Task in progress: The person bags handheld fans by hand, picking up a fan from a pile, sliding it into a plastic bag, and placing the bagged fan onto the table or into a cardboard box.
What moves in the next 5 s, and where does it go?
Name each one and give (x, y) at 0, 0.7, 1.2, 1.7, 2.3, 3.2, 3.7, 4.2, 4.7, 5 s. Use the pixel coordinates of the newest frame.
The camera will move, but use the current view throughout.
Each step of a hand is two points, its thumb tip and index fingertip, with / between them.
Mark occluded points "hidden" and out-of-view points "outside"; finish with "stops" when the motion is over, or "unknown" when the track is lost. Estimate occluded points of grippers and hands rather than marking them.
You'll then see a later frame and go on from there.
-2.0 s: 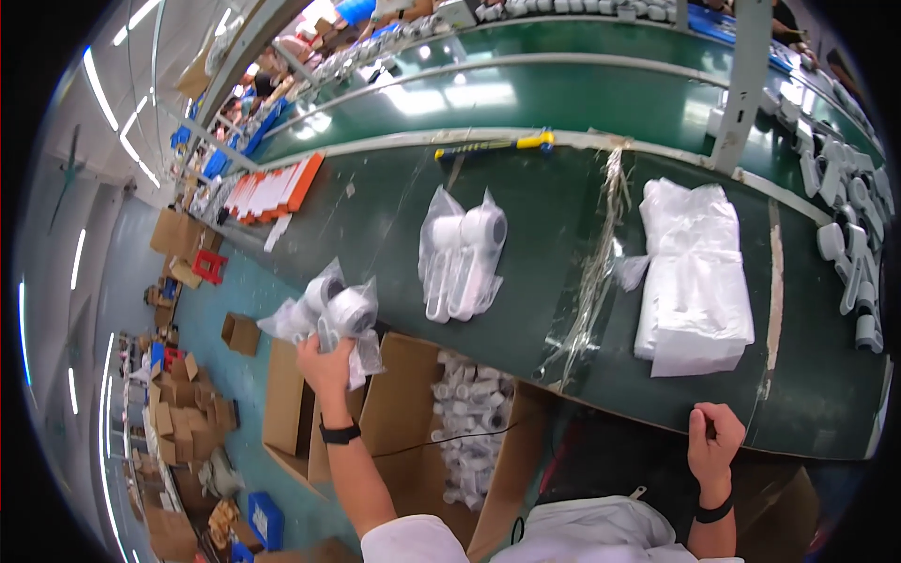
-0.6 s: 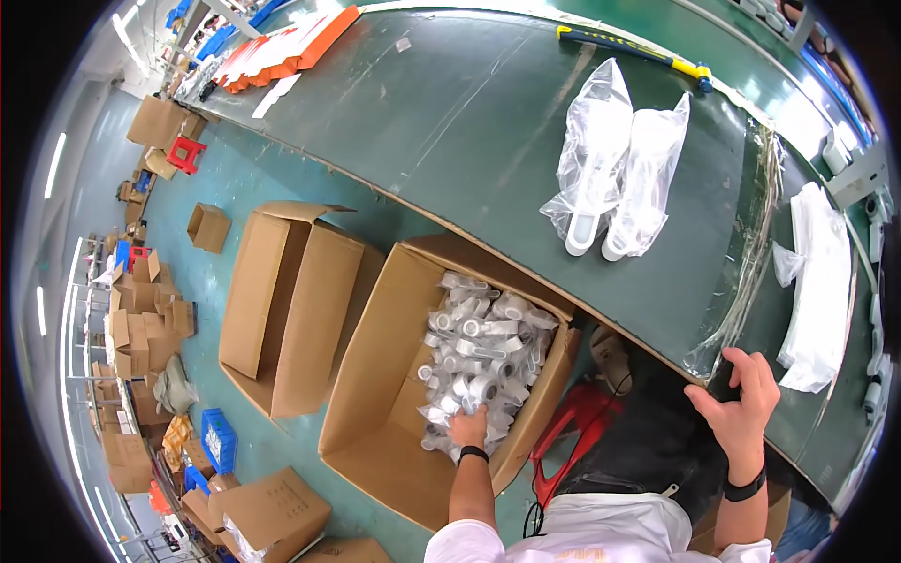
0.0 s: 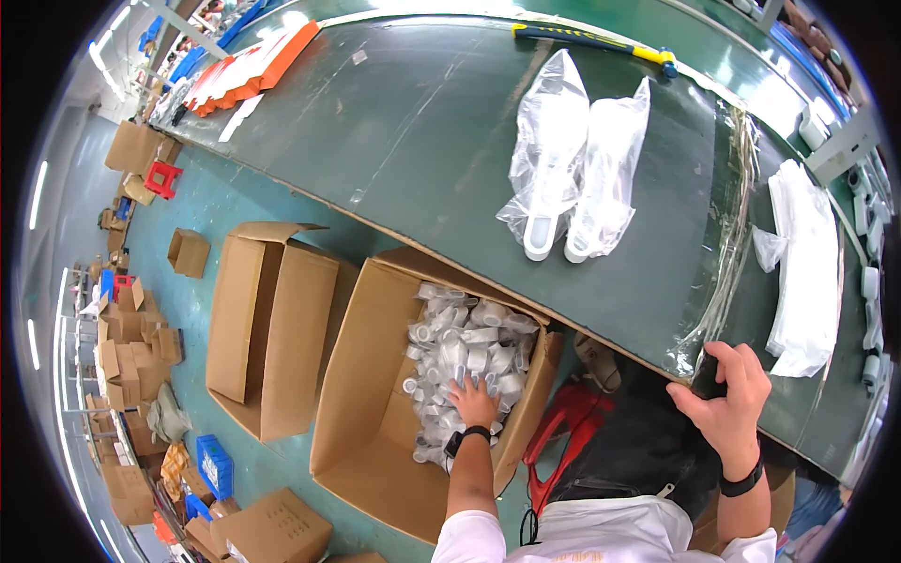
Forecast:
bunch of bagged white fans: (469, 367) (463, 387) (463, 387) (463, 387) (463, 387) (463, 387) (463, 387) hidden hidden hidden
large open cardboard box of bagged fans: (431, 390) (428, 396) (427, 400) (419, 408) (421, 427) (437, 455) (725, 528) stops
left hand: (496, 396)/(480, 379) (517, 416)/(501, 407) (406, 512)/(388, 519) (420, 513)/(422, 521) (463, 488)/(479, 479) (473, 481)/(493, 480) (486, 457)/(489, 464) (567, 410)/(565, 410) (691, 317)/(685, 313) (686, 316)/(678, 314)
right hand: (683, 384)/(715, 349) (678, 380)/(710, 348) (684, 382)/(708, 360) (696, 373)/(715, 357) (691, 374)/(711, 359) (694, 374)/(713, 358) (691, 374)/(712, 361) (720, 424)/(732, 409) (865, 338)/(872, 344) (855, 313)/(859, 320)

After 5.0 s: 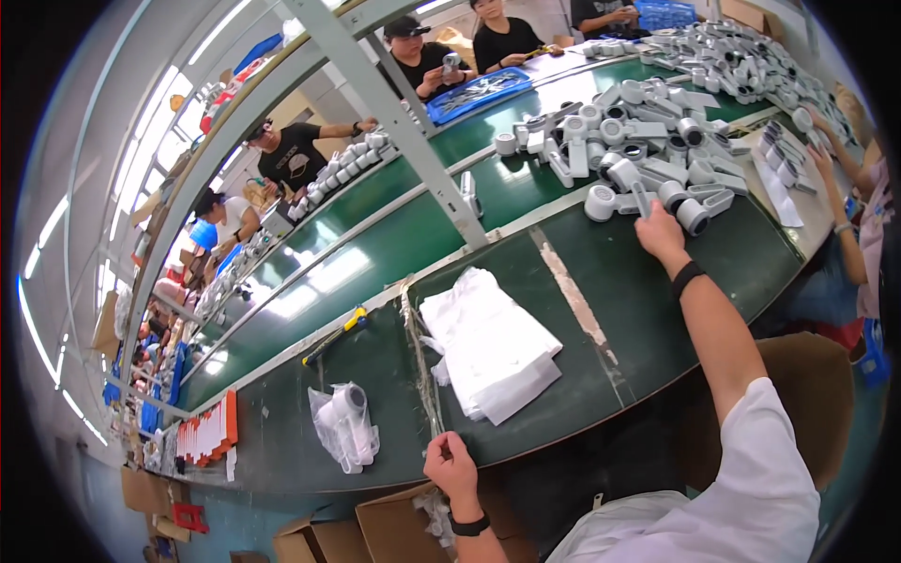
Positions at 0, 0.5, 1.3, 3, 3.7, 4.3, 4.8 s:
white handheld fan: (631, 184) (643, 268) (586, 349) (563, 366) (578, 338) (628, 419) (594, 423)
translucent plastic bag: hidden (496, 348) (494, 348) (507, 364) (515, 370) (543, 377) (555, 378)
left hand: (452, 433)/(453, 433) (504, 416)/(495, 406) (504, 384)/(502, 377) (525, 396)/(524, 390) (495, 396)/(497, 390) (531, 388)/(532, 382) (541, 405)/(542, 396)
right hand: (639, 218)/(656, 205) (634, 323)/(622, 294) (585, 392)/(586, 371) (553, 415)/(562, 370) (565, 375)/(576, 346) (639, 441)/(627, 401) (612, 435)/(599, 379)

